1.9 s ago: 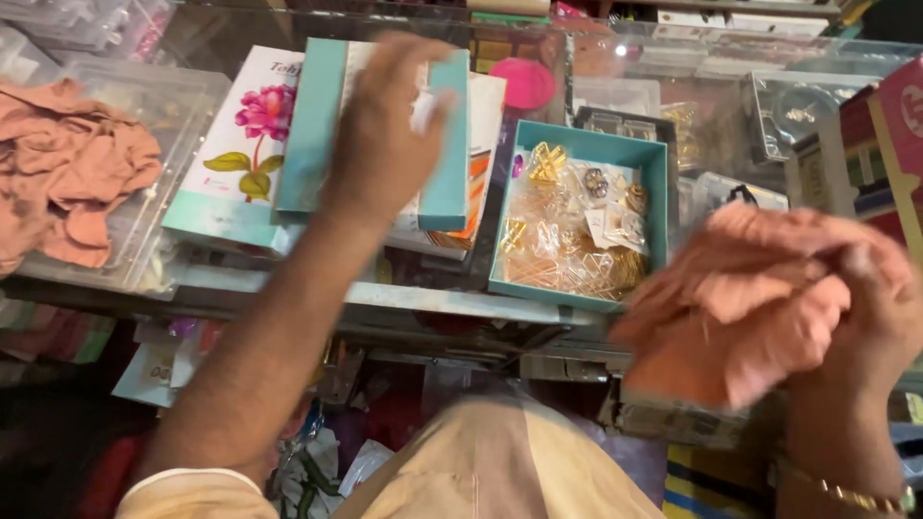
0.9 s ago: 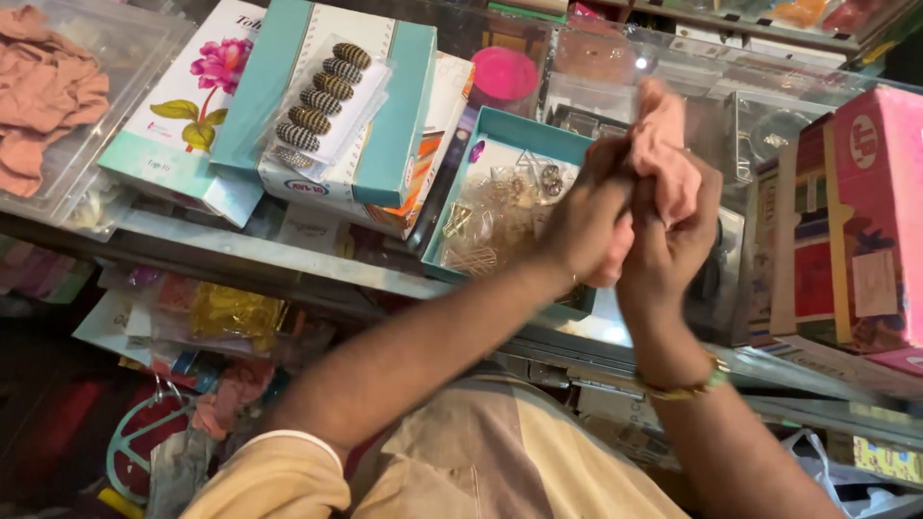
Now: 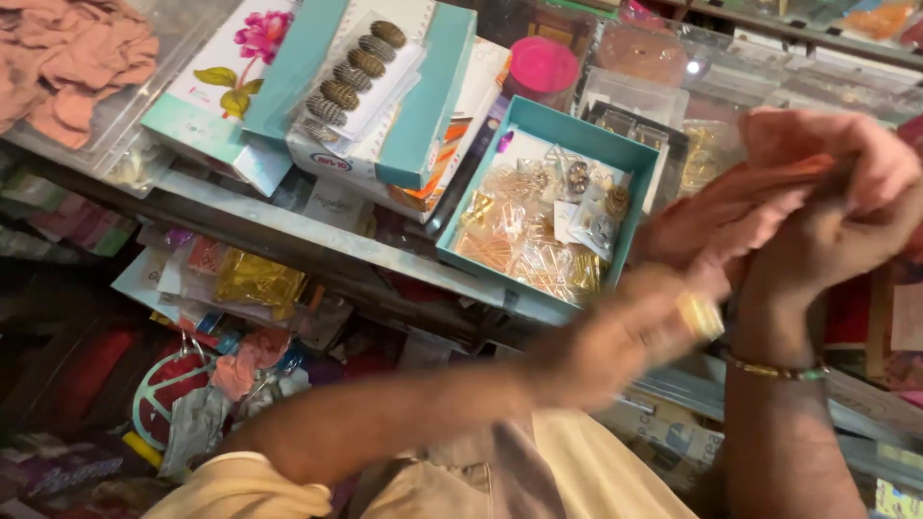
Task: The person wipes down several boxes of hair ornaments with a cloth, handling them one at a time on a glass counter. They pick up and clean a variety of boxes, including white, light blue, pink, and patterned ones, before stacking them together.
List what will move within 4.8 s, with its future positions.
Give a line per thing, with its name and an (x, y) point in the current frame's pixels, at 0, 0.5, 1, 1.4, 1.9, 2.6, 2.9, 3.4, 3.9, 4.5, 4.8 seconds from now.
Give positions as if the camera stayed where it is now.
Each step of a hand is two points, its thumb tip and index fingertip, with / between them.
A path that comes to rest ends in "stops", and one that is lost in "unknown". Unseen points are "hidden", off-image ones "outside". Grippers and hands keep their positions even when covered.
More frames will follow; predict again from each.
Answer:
peach cloth: (779, 180) (679, 237) (700, 231) (669, 184) (705, 213) (670, 233) (674, 237) (672, 240) (672, 239) (714, 237) (714, 237)
teal and white AVI-10 box lid: (363, 84) (363, 84) (363, 84) (363, 84) (363, 84) (363, 84) (363, 84) (363, 84) (363, 84) (389, 91) (402, 65)
packet of dark striped hair clips: (358, 78) (358, 78) (358, 78) (358, 78) (358, 78) (370, 64) (573, 130) (580, 164) stops
packet of gold and silver hair clips: hidden hidden hidden hidden hidden hidden (362, 104) (344, 106) (578, 241) (522, 247) (522, 247)
small packet of gold pins: (698, 314) (546, 131) (538, 147) (538, 147) (538, 147) (538, 147) hidden hidden hidden hidden hidden
brooch packet with white card: (584, 219) (584, 219) (598, 206) (600, 165) (592, 200) (596, 206) (596, 206) (596, 206) hidden hidden hidden
left hand: (673, 320)/(698, 278) (575, 185)/(582, 170) (603, 237)/(587, 186) (605, 175)/(589, 175) (576, 198)/(559, 183) (396, 120)/(353, 34) (515, 162)/(565, 102) (473, 133)/(473, 56) (542, 251)/(586, 210) (324, 114)/(290, 71) (309, 76)/(300, 51)
right hand: (832, 162)/(842, 178) (720, 219)/(722, 207) (755, 199)/(756, 197) (676, 180)/(682, 162) (771, 177)/(768, 166) (707, 202)/(713, 195) (715, 207)/(723, 203) (715, 210)/(723, 204) (709, 206)/(718, 202) (601, 178)/(618, 135) (473, 145)/(495, 124)

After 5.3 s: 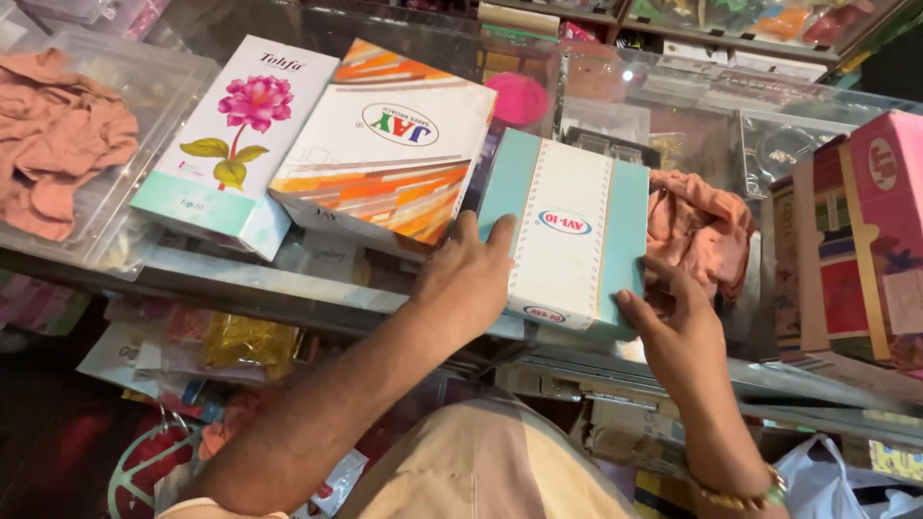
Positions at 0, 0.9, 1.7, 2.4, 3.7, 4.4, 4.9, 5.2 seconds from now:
peach cloth: (697, 234) (697, 234) (697, 234) (697, 234) (688, 220) (598, 143) (563, 162) (527, 206)
teal box base: (560, 326) (422, 225) (367, 230) stops
teal and white AVI-10 box lid: (562, 231) (427, 102) (394, 123) stops
pink floral J.P. box: (891, 238) (891, 238) (891, 238) outside (583, 234) (595, 250) (589, 264) (605, 210)
left hand: (505, 269)/(501, 218) (317, 152)/(317, 111) (323, 115)/(301, 66) outside/(833, 243) (523, 279)/(483, 222) (526, 335)/(525, 301) (529, 335)/(529, 299) (532, 323)/(529, 289)
right hand: (623, 298)/(647, 266) (521, 181)/(508, 180) (520, 252)/(559, 187) outside (674, 243)/(697, 207) (583, 195)/(587, 188) (575, 215)/(575, 208) (546, 269)/(531, 242)

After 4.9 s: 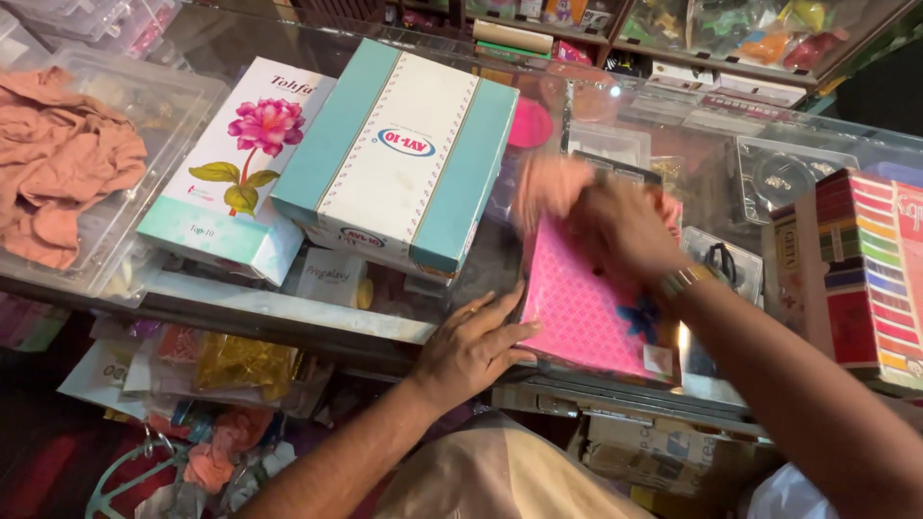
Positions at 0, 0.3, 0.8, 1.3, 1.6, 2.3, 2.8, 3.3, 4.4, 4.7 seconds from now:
peach cloth: (565, 190) (530, 233) (666, 239) (722, 327) (628, 329) (677, 369) (676, 185) (696, 265) (618, 280) (720, 147)
pink floral J.P. box: (594, 296) (610, 244) (604, 265) (623, 285) (624, 272) (622, 262) (624, 299) (616, 297) (756, 246) (676, 273)
left hand: (531, 362)/(531, 326) (534, 349)/(531, 316) (554, 352)/(542, 314) (566, 370)/(539, 323) (556, 364)/(537, 321) (541, 347)/(530, 320) (630, 411)/(615, 337) (621, 419)/(600, 338) (617, 342)/(597, 290) (602, 322)/(573, 279)
right hand: (576, 242)/(576, 235) (548, 296)/(533, 269) (676, 260)/(672, 244) (722, 279)/(730, 253) (635, 391)/(654, 343) (724, 393)/(717, 381) (695, 191)/(698, 174) (690, 258)/(726, 274) (678, 280)/(686, 250) (775, 148)/(750, 138)

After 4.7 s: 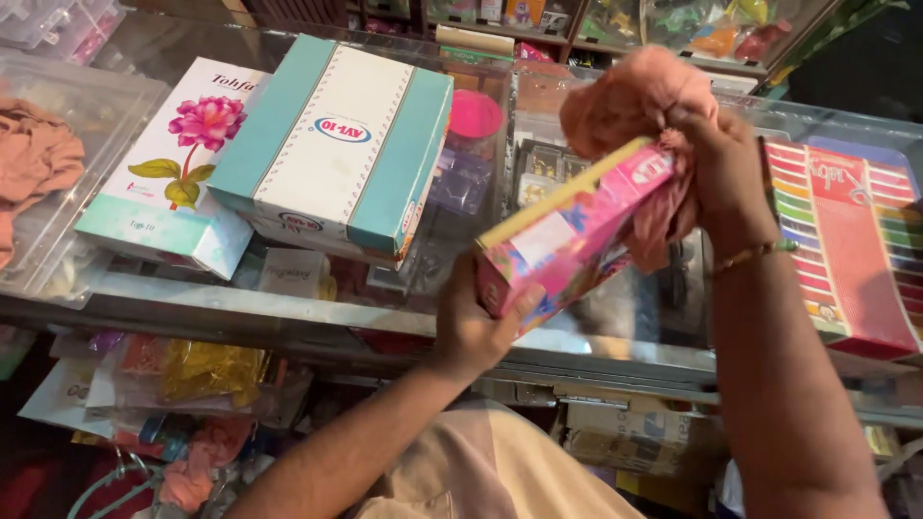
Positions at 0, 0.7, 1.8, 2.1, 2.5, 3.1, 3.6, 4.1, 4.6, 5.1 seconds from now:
peach cloth: (642, 123) (661, 188) (552, 308) (675, 198) (568, 279) (463, 171) (634, 295) outside (907, 337) (555, 232)
pink floral J.P. box: (580, 231) (553, 123) (522, 106) (548, 119) (439, 119) (353, 106) (344, 121) stops
multicolour striped Ruby box: (844, 242) (844, 242) (844, 242) (844, 242) (844, 242) (844, 242) (844, 242) (921, 255) (638, 279) (579, 273)
left hand: (534, 291)/(506, 253) (487, 174)/(450, 153) (505, 155)/(476, 140) (504, 171)/(490, 148) (337, 96)/(324, 58) (289, 63)/(296, 64) (602, 164)/(611, 97) (863, 296)/(803, 269) (539, 241)/(548, 228) (528, 324)/(504, 263)
right hand: (686, 118)/(667, 112) (638, 192)/(622, 199) (555, 288)/(548, 264) (643, 218)/(600, 204) (587, 241)/(545, 215) (422, 156)/(423, 146) (625, 298)/(643, 262) outside (765, 334)/(777, 292) (568, 273)/(558, 231)

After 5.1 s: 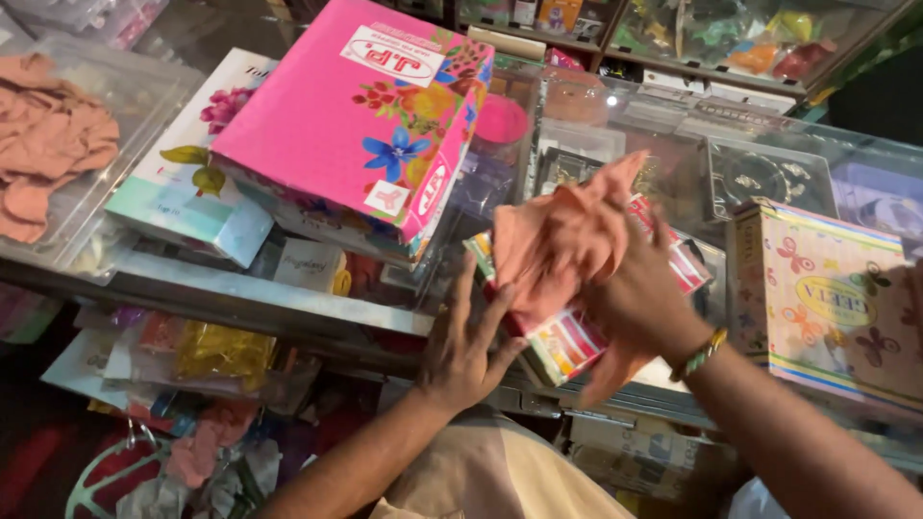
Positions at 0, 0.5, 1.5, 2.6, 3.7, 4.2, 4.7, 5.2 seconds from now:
peach cloth: (565, 248) (545, 255) (555, 227) (607, 331) (563, 211) (612, 323) (745, 300) (627, 154)
multicolour striped Ruby box: (584, 296) (596, 222) (625, 239) (597, 227) (555, 262) (580, 234) (604, 205) (566, 244)
left hand: (528, 340)/(508, 276) (552, 358)/(538, 289) (572, 371)/(557, 296) (565, 344)/(562, 291) (510, 283)/(469, 228) (523, 260)/(480, 246) (549, 271)/(500, 178) (545, 286)/(495, 192)
right hand: (575, 291)/(569, 247) (598, 300)/(584, 230) (594, 303)/(592, 278) (594, 405)/(606, 368) (580, 255)/(589, 218) (646, 310)/(649, 278) (693, 300)/(688, 249) (617, 185)/(635, 137)

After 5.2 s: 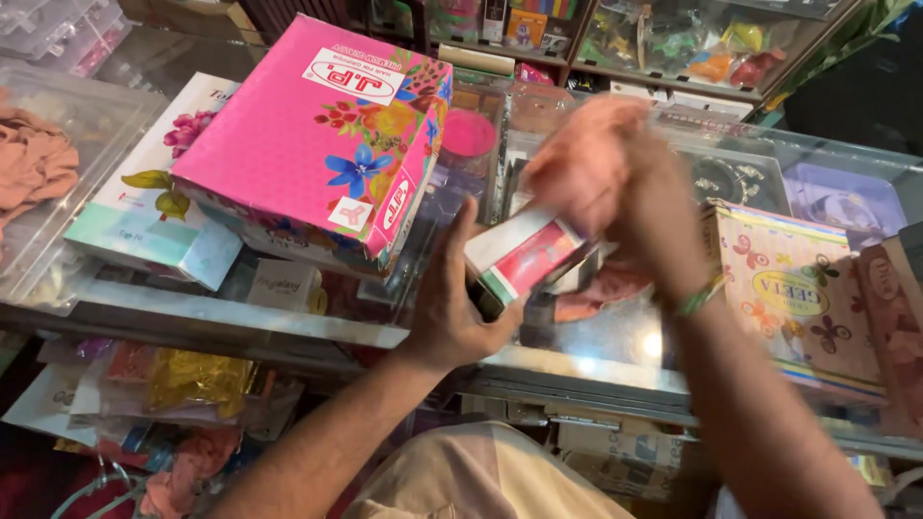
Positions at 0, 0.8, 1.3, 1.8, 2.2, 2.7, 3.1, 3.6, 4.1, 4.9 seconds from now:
peach cloth: (588, 166) (613, 147) (716, 181) (785, 191) (654, 327) (727, 279) (543, 350) (602, 320) (618, 321) (580, 293)
multicolour striped Ruby box: (537, 252) (530, 258) (600, 234) (611, 232) (556, 192) (594, 157) (572, 174) (510, 235) (503, 167) (221, 59)
left hand: (521, 294)/(467, 207) (567, 240)/(549, 160) (531, 259)/(551, 147) (542, 239)/(527, 134) (484, 185)/(465, 147) (524, 167)/(504, 155) (507, 171)/(491, 160) (461, 206)/(461, 181) (436, 127)/(423, 72) unknown
right hand: (582, 194)/(595, 149) (658, 126)/(637, 104) (684, 198)/(683, 163) (714, 185)/(705, 160) (685, 237)/(676, 212) (663, 251)/(664, 225) (582, 305)/(588, 285) (587, 319)/(598, 301) (614, 273)/(607, 214) (623, 267)/(610, 210)

